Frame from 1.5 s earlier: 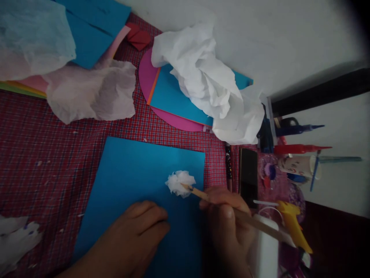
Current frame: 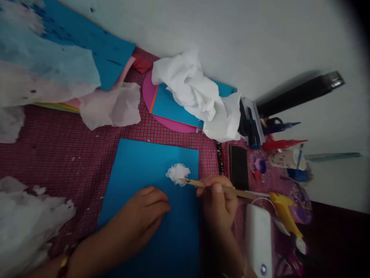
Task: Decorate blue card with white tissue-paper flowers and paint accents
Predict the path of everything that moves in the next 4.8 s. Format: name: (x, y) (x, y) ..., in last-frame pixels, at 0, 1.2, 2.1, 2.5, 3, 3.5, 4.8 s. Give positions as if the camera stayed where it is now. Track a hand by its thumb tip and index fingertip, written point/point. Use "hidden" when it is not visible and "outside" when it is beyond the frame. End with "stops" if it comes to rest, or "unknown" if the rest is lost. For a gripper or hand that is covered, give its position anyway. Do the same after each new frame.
wooden paintbrush: (219, 188) (196, 194) (224, 179) (222, 186) (204, 261) (194, 238) (203, 243)
left hand: (163, 208)/(172, 215) (154, 194)/(166, 176) (75, 231)/(75, 246) unknown
right hand: (215, 185)/(206, 187) (196, 192)/(190, 188) (221, 177)/(214, 169) (216, 184)/(207, 174) (199, 265)/(188, 269) (187, 240)/(177, 239) (190, 240)/(186, 237)

